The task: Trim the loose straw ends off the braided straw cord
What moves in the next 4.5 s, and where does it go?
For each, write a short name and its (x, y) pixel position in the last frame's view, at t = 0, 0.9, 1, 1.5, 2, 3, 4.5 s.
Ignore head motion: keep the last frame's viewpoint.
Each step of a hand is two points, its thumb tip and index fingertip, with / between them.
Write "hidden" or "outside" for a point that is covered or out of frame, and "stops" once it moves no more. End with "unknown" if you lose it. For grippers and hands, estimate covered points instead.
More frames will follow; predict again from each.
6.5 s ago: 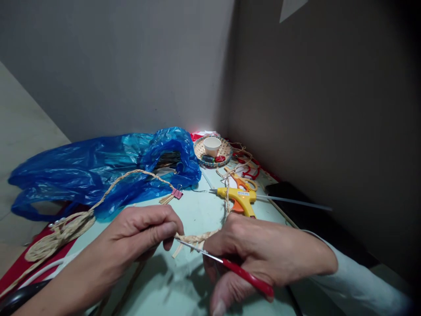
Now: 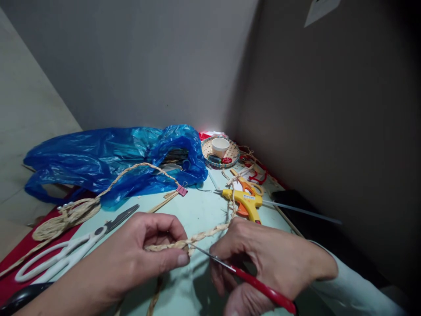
red-handled scissors: (237, 271) (235, 284) (236, 285) (235, 288) (240, 271) (236, 276) (244, 226)
braided straw cord: (191, 241) (191, 255) (190, 255) (193, 235) (194, 238) (193, 252) (195, 239)
left hand: (196, 254)/(181, 256) (189, 274)/(176, 273) (188, 275)/(175, 274) (180, 228)/(183, 233) (187, 230)/(176, 253) (179, 243)/(179, 260) (188, 229)/(182, 256)
right hand: outside/(228, 303) outside/(250, 294) outside/(249, 292) outside/(252, 296) outside/(247, 293) outside/(251, 285) (216, 263)/(214, 241)

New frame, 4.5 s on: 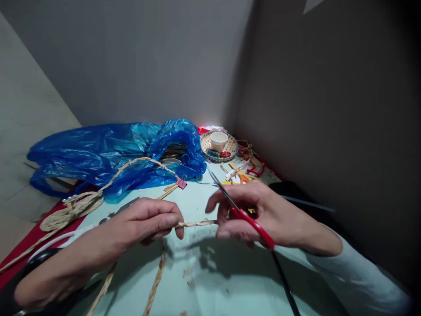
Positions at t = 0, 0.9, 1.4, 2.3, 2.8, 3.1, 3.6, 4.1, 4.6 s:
red-handled scissors: (239, 212) (221, 195) (227, 197) (227, 209) (226, 233) (231, 222) (223, 222) (239, 185) (229, 200)
braided straw cord: (193, 225) (177, 213) (174, 196) (198, 202) (195, 197) (197, 204) (196, 200) (210, 211) (199, 206)
right hand: (212, 244)/(211, 227) (206, 194)/(216, 198) (208, 193)/(206, 190) (205, 209)/(210, 187) (219, 291)/(213, 248) (215, 253)/(211, 240) (208, 241)/(209, 246) (213, 176)/(219, 179) (202, 207)/(209, 187)

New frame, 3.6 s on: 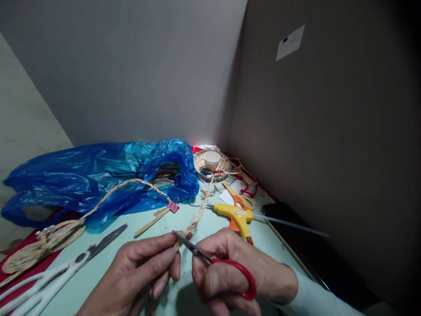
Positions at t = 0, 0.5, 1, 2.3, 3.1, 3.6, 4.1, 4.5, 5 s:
red-handled scissors: (213, 262) (229, 216) (220, 235) (206, 279) (207, 274) (203, 274) (200, 278) (200, 286) (202, 279)
braided straw cord: (185, 235) (200, 248) (188, 242) (173, 235) (179, 240) (180, 238) (178, 236) (179, 239) (182, 240)
right hand: (195, 292)/(198, 293) (202, 208)/(210, 208) (190, 245)/(199, 218) outside/(185, 304) (175, 315)/(182, 307) (177, 298)/(178, 308) (176, 298)/(177, 314) outside (185, 295)/outside

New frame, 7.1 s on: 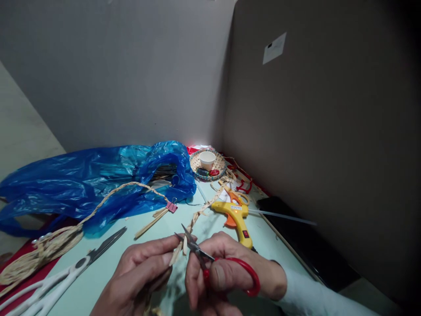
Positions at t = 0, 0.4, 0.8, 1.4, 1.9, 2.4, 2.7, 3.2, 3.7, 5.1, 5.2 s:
red-handled scissors: (212, 260) (210, 259) (207, 261) (219, 254) (215, 268) (213, 271) (212, 271) (209, 264) (203, 272) (203, 272) (201, 276)
braided straw cord: hidden (183, 236) (184, 236) (177, 229) (178, 231) (178, 233) (181, 234) (185, 234) (186, 234) (187, 238) (188, 239)
right hand: (210, 272)/(192, 304) (196, 264)/(194, 299) (195, 273)/(189, 292) (201, 302)/(203, 281) outside/(200, 301) outside/(198, 304) outside/(198, 299) (190, 296)/(188, 296) outside/(195, 304) (176, 298)/(198, 315) (173, 311)/(196, 310)

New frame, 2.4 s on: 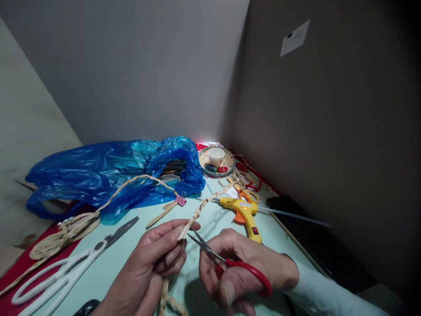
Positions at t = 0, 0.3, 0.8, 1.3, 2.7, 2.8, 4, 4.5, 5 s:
red-handled scissors: (225, 262) (224, 261) (221, 254) (215, 261) (215, 262) (213, 265) (249, 197) (243, 199) (242, 207)
braided straw cord: (189, 224) (192, 225) (196, 225) (197, 225) (198, 229) (199, 230) (199, 264) (200, 248) (215, 251)
left hand: (188, 228)/(184, 223) (191, 232)/(191, 218) (195, 233)/(192, 224) (201, 236)/(200, 261) (197, 238)/(197, 264) (198, 239)/(198, 259) unknown
right hand: (213, 314)/(210, 290) (210, 308)/(210, 286) (204, 282)/(200, 283) (195, 312)/(207, 290) (191, 282)/(210, 301) (188, 294)/(207, 296) (229, 191)/(230, 191) (226, 193)/(224, 192) (222, 201)/(222, 199)

